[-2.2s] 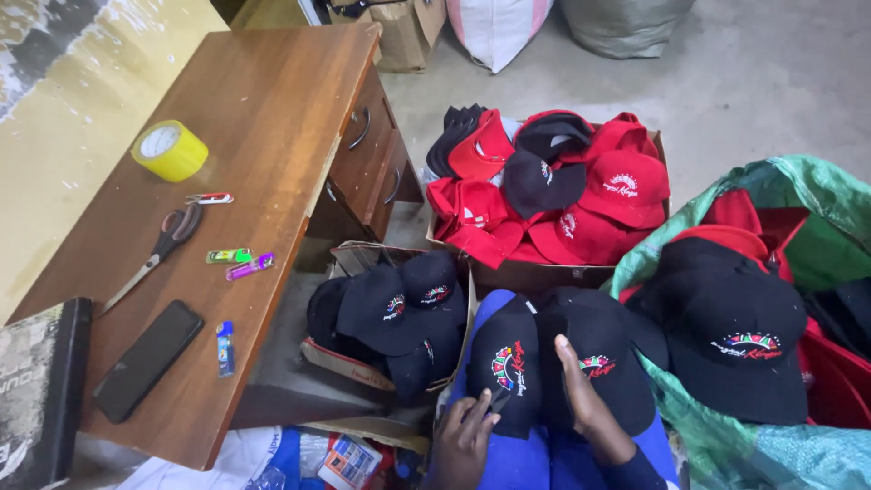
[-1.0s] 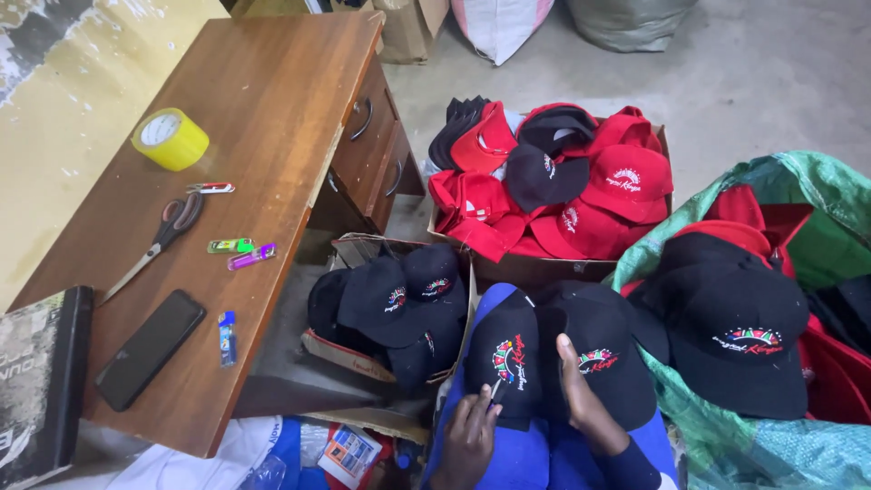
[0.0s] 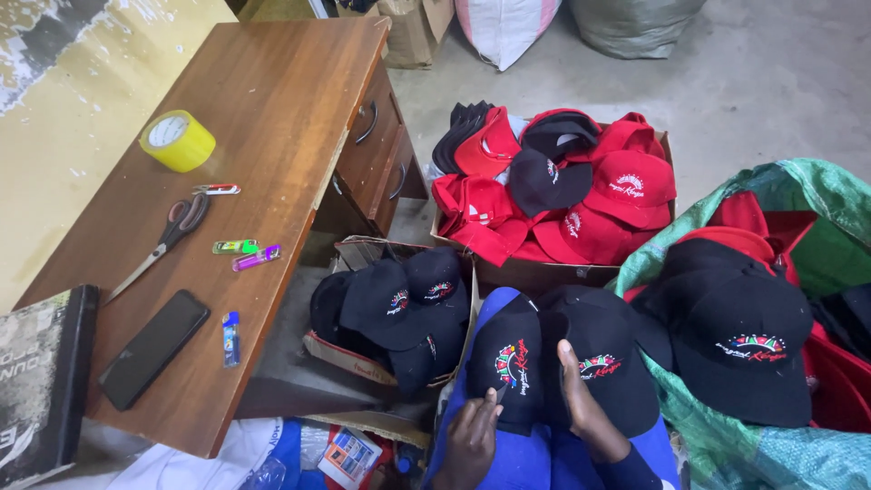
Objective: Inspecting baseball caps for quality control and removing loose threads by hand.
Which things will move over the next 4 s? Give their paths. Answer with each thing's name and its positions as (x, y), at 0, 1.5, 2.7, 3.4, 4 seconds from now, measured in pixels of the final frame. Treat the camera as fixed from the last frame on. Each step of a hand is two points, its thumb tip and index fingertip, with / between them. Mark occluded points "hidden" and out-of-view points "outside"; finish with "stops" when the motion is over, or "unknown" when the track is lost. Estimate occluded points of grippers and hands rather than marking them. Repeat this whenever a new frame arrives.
small thread snips with purple handle: (499, 395) (479, 386) (476, 386) (493, 389) (489, 386)
left hand: (495, 410)/(492, 392) (484, 400)/(491, 372) (481, 393)/(484, 373) (493, 400)/(491, 375) (491, 394)/(495, 373)
right hand: (563, 368)/(562, 340) (571, 349)/(561, 346) (569, 370)/(561, 347) (570, 349)/(560, 347) (568, 345)/(551, 342)

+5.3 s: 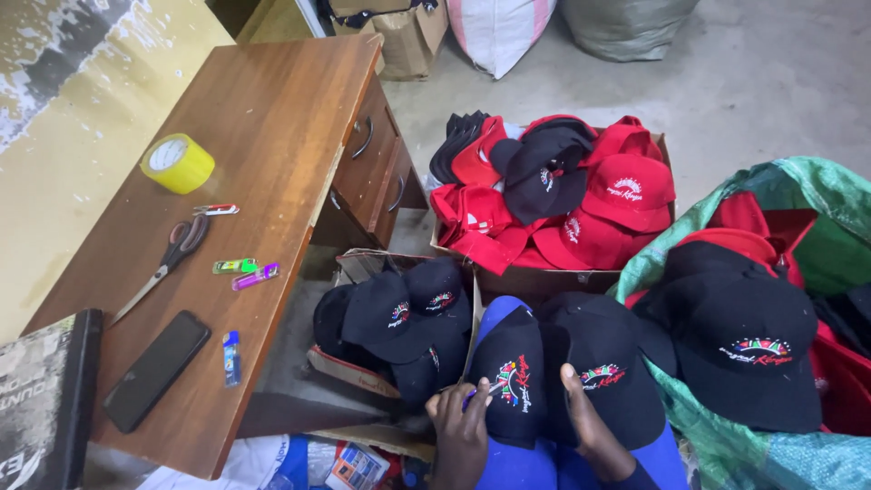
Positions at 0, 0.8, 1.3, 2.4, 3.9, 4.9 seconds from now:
black baseball cap with colorful embroidered logo: (510, 376) (513, 371) (515, 372) (515, 376) (516, 375) (531, 375)
small thread snips with purple handle: (483, 393) (481, 385) (481, 385) (493, 384) (486, 369) (509, 373)
left hand: (488, 402)/(488, 379) (489, 399)/(487, 376) (491, 395)/(494, 372) (493, 396)/(497, 375) (486, 388)/(502, 371) (507, 382)/(516, 372)
right hand: (571, 362)/(555, 360) (573, 364)/(560, 362) (573, 363)/(551, 354) (566, 399)/(543, 359) (579, 402)/(557, 368) (592, 405)/(573, 361)

